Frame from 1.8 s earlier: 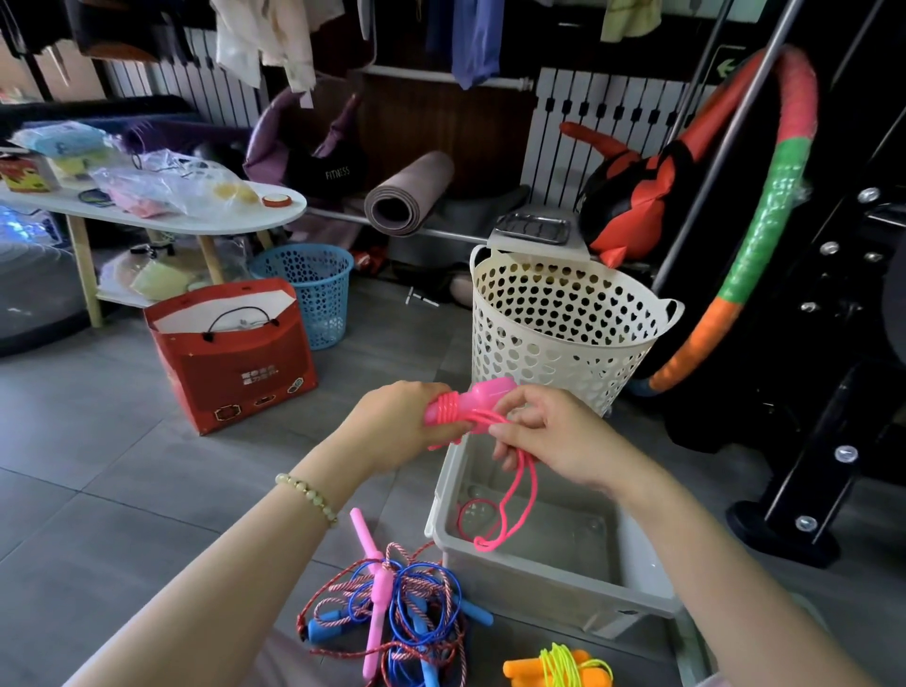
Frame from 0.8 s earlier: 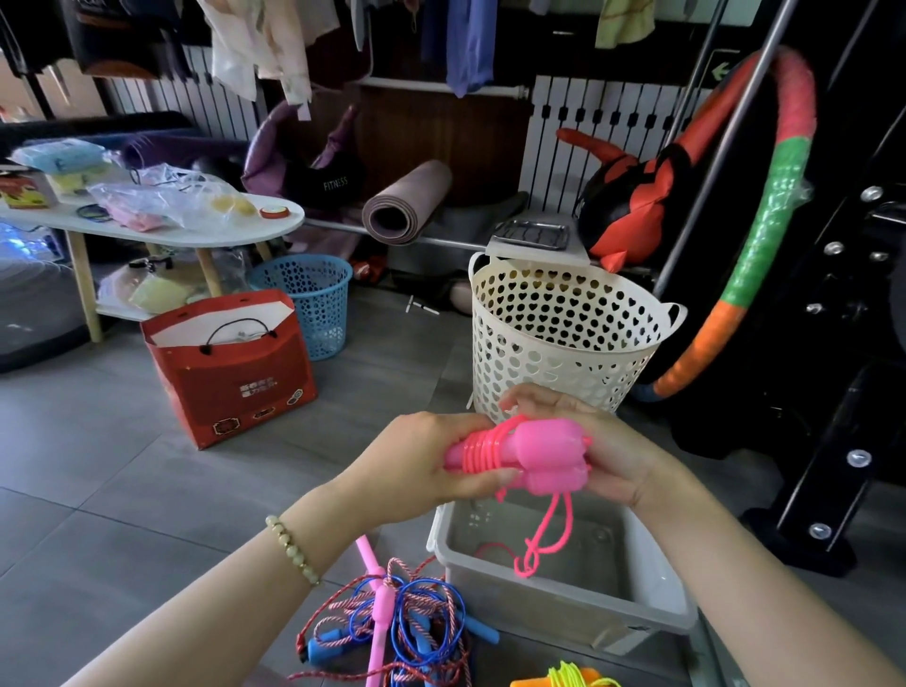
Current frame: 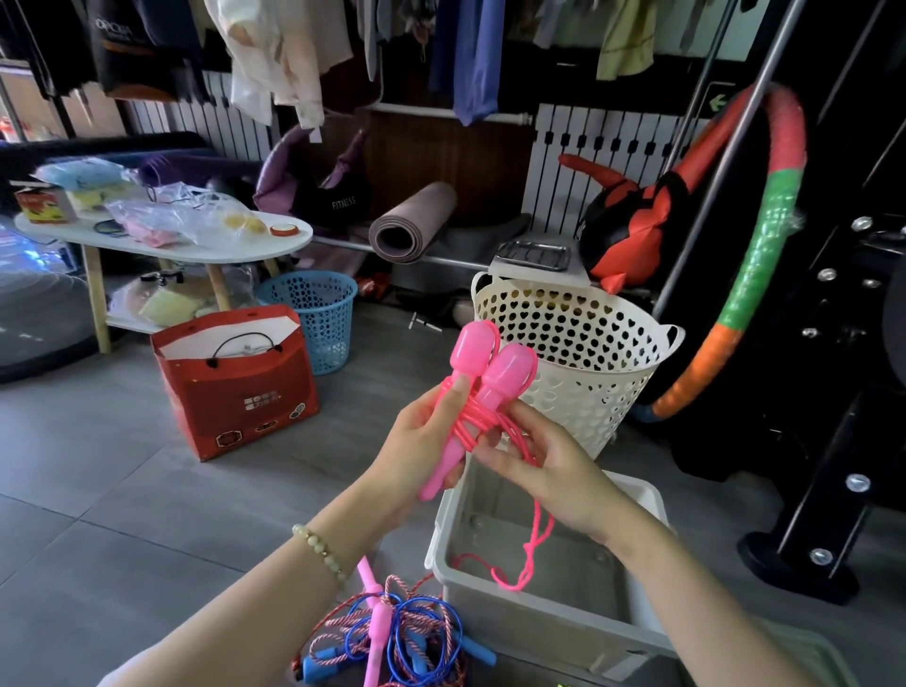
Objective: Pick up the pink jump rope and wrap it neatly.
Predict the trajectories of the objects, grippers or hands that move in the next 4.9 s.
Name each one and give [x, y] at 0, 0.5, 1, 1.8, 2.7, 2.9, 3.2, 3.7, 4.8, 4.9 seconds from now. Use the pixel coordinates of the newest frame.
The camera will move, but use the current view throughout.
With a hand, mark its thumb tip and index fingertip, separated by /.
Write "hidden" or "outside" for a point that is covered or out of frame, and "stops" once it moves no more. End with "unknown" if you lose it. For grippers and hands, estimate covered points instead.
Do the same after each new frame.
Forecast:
pink jump rope: [478, 404] [464, 393] [457, 397] [465, 444] [510, 492] [499, 476] [479, 420] [427, 404] [489, 505] [503, 509]
left hand: [466, 373]/[491, 412] [457, 362]/[472, 402] [468, 379]/[453, 408] [482, 433]/[466, 445] [522, 484]/[500, 463] [500, 443]/[501, 419] [454, 384]/[480, 402] [413, 367]/[415, 418] [505, 522]/[470, 498] [519, 530]/[486, 500]
right hand: [470, 449]/[465, 407] [494, 423]/[474, 433] [466, 446]/[477, 471] [480, 434]/[478, 417] [545, 417]/[512, 462] [550, 408]/[476, 424] [512, 449]/[479, 425] [457, 460]/[461, 455] [482, 462]/[487, 470] [488, 468]/[486, 461]

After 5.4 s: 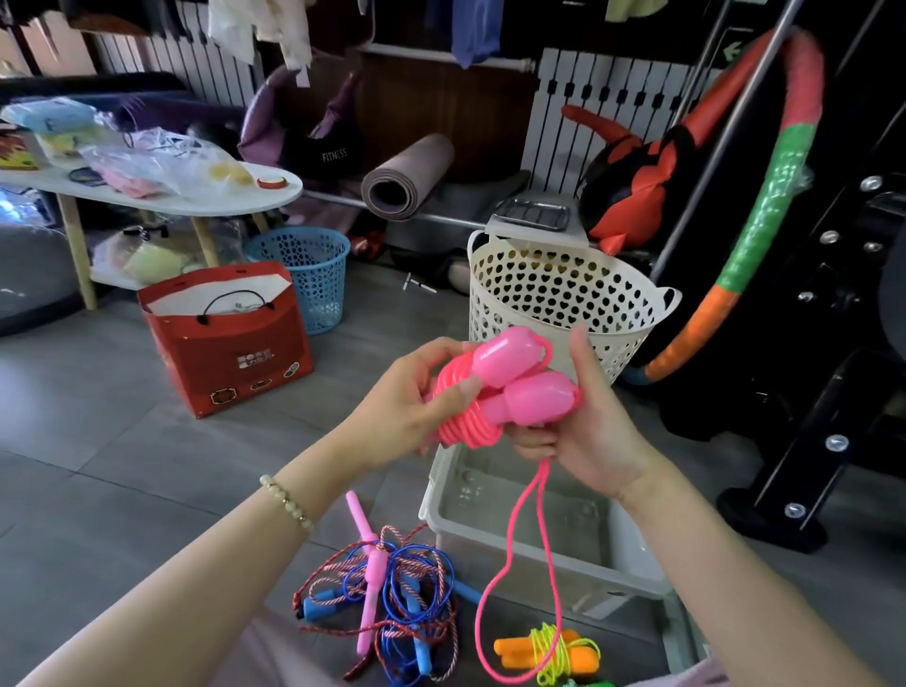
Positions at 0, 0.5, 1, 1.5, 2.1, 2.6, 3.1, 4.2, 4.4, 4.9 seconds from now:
pink jump rope: [488, 397] [455, 352] [427, 337] [486, 408] [461, 423] [493, 469] [496, 420] [692, 418] [718, 437] [763, 519]
left hand: [486, 382]/[487, 361] [433, 308]/[462, 389] [415, 303]/[425, 359] [482, 352]/[474, 415] [479, 437]/[457, 428] [511, 476]/[500, 453] [489, 381]/[503, 397] [667, 379]/[681, 422] [710, 407]/[708, 428] [808, 473]/[752, 520]
right hand: [577, 325]/[481, 390] [466, 419]/[471, 346] [478, 394]/[465, 424] [482, 387]/[489, 387] [483, 414]/[482, 408] [478, 430]/[518, 433] [561, 339]/[484, 374] [740, 495]/[711, 463] [730, 472]/[712, 468] [745, 470]/[774, 476]

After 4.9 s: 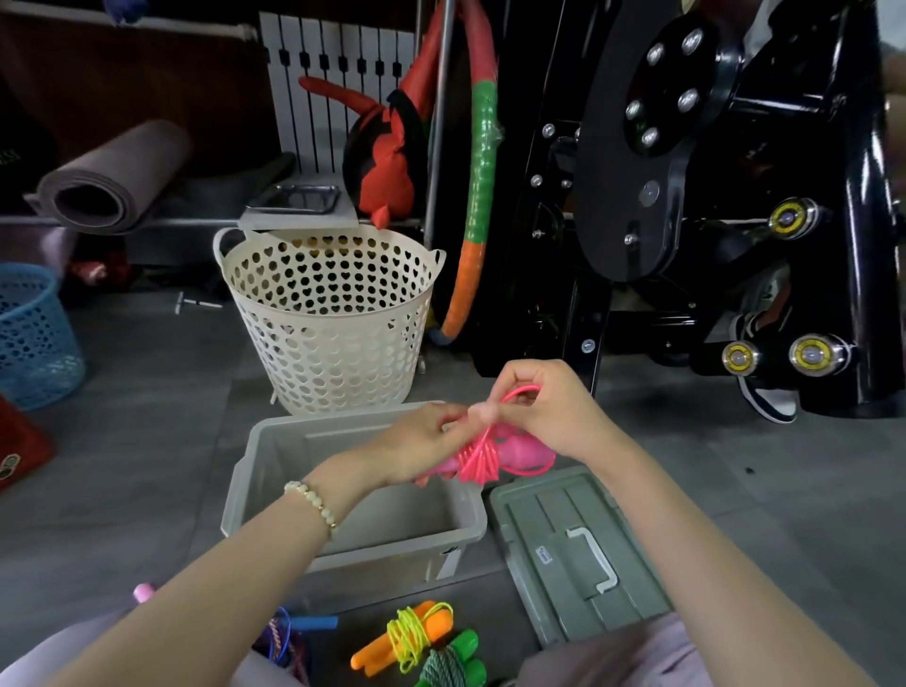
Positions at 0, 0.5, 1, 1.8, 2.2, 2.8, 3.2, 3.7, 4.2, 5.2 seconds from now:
pink jump rope: [488, 453] [433, 459] [359, 385] [311, 377] [308, 382] [276, 371] [277, 374] [271, 372] [269, 381] [280, 402]
left hand: [504, 400]/[489, 455] [441, 416]/[440, 445] [326, 347]/[336, 437] [312, 377]/[305, 342] [287, 359]/[313, 364] [257, 329]/[301, 371] [242, 331]/[298, 363] [272, 347]/[270, 354] [280, 357]/[288, 373] [289, 374]/[288, 392]
right hand: [468, 414]/[489, 411] [452, 356]/[423, 405] [353, 376]/[325, 370] [290, 339]/[287, 352] [332, 331]/[310, 332] [305, 343]/[306, 328] [298, 349]/[301, 334] [298, 347]/[297, 351] [299, 360]/[286, 364] [305, 377]/[293, 382]

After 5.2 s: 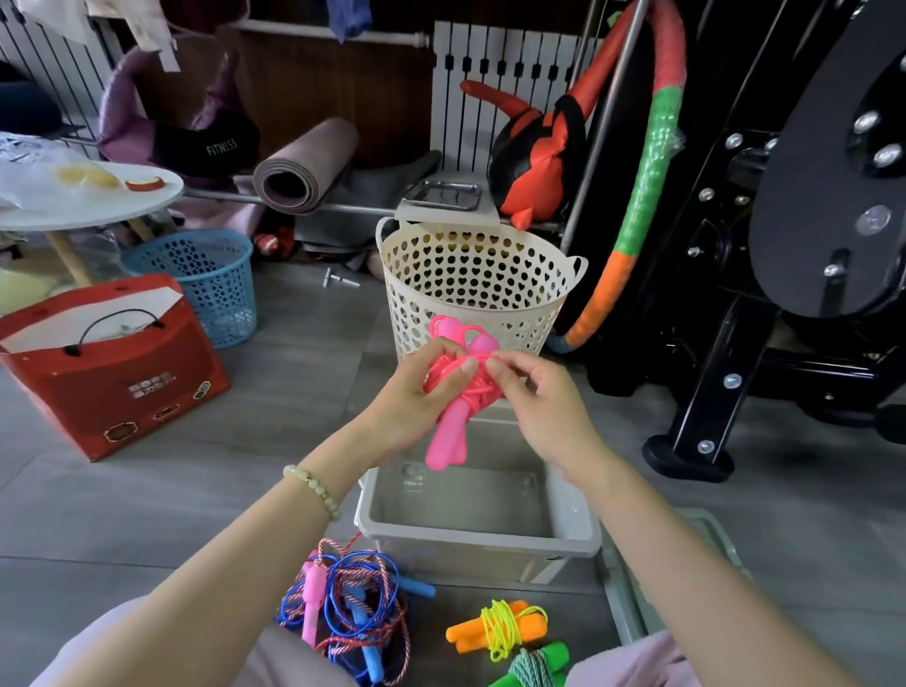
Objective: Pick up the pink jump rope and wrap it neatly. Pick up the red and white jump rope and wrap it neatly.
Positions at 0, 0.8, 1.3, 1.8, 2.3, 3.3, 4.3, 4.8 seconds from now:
pink jump rope: [460, 382] [477, 399] [447, 377] [449, 383] [452, 373] [568, 535] [529, 638] [529, 638]
left hand: [473, 358]/[468, 374] [485, 350]/[510, 376] [452, 343]/[472, 377] [459, 349]/[473, 380] [461, 348]/[464, 368] [566, 513]/[549, 485] [495, 618]/[488, 599] [314, 606]/[306, 586]
right hand: [485, 363]/[473, 366] [494, 361]/[479, 356] [469, 372]/[467, 361] [456, 381]/[463, 378] [490, 364]/[492, 369] [585, 509]/[584, 514] [549, 610]/[554, 597] [401, 611]/[404, 592]

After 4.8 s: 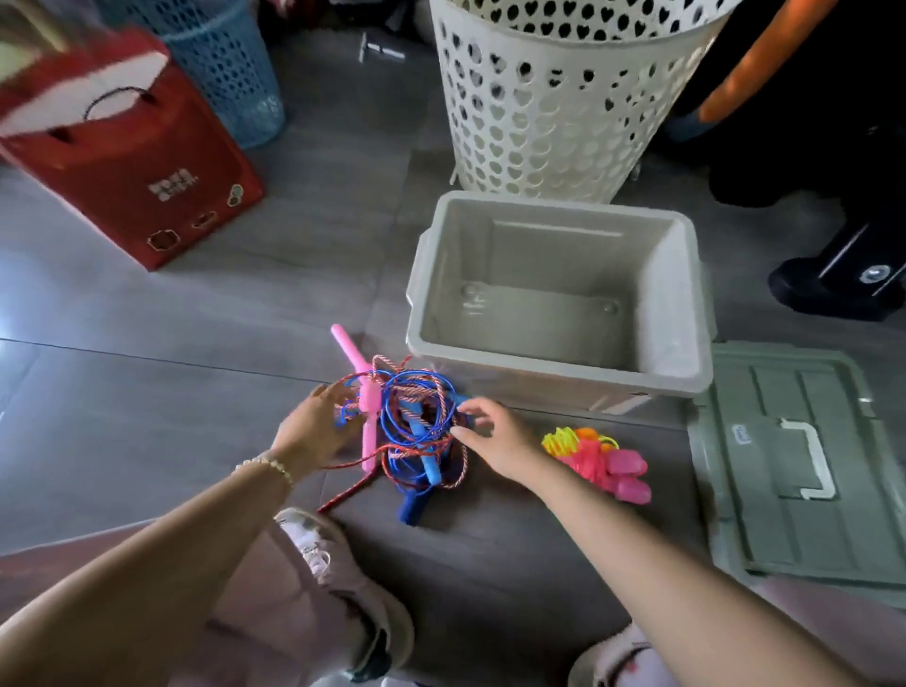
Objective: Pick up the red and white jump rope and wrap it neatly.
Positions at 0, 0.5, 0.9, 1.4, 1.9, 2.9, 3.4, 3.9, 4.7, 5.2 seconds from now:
red and white jump rope with pink handles: [368, 401] [368, 401] [304, 391] [269, 237] [374, 59] [297, 102] [382, 207] [204, 29] [70, 14] [176, 162]
blue jump rope with light blue handles: [420, 418] [420, 418] [420, 418] [420, 418] [420, 418] [458, 413] [471, 398] [448, 362] [403, 333] [439, 303]
dark red jump rope with navy and blue handles: [403, 492] [403, 492] [403, 492] [403, 492] [403, 492] [403, 492] [403, 492] [403, 492] [380, 451] [372, 435]
left hand: [363, 420]/[354, 400] [375, 400]/[371, 407] [329, 354]/[327, 360] [323, 185]/[302, 237] outside [372, 19]/[402, 17] [478, 190]/[470, 183] outside outside [261, 92]/[313, 81]
right hand: [453, 431]/[457, 413] [392, 400]/[389, 396] [339, 346]/[334, 335] [449, 299]/[433, 334] [509, 58]/[430, 147] [463, 153]/[436, 184] outside [386, 284]/[371, 289] [282, 252]/[274, 264] [324, 34]/[283, 29]

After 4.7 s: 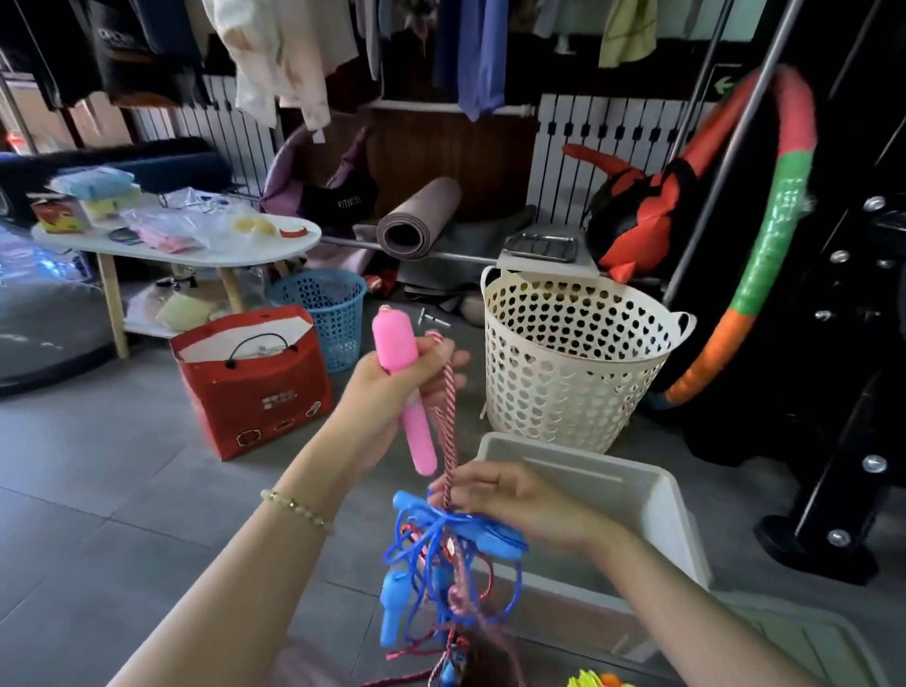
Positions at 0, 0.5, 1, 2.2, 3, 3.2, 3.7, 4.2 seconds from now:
red and white jump rope with pink handles: [406, 387] [422, 441] [437, 495] [413, 471] [365, 417] [390, 428] [383, 469] [282, 452]
blue jump rope with light blue handles: [446, 545] [480, 523] [482, 540] [460, 541] [414, 525] [418, 522] [444, 482] [380, 451]
dark red jump rope with navy and blue handles: [446, 654] [441, 640] [447, 656] [440, 655] [438, 651] [439, 653] [433, 651] [365, 629]
left hand: [449, 347]/[449, 347] [467, 418]/[481, 409] [487, 494]/[489, 465] [461, 456]/[445, 465] [412, 393]/[410, 397] [439, 401]/[437, 406] [429, 439]/[440, 429] [331, 416]/[312, 436]
right hand: [451, 486]/[435, 490] [502, 404]/[494, 407] [498, 390]/[483, 393] [476, 385]/[457, 386] [429, 576]/[435, 534] [432, 473]/[417, 450] [446, 397]/[435, 398] [459, 347]/[446, 358]

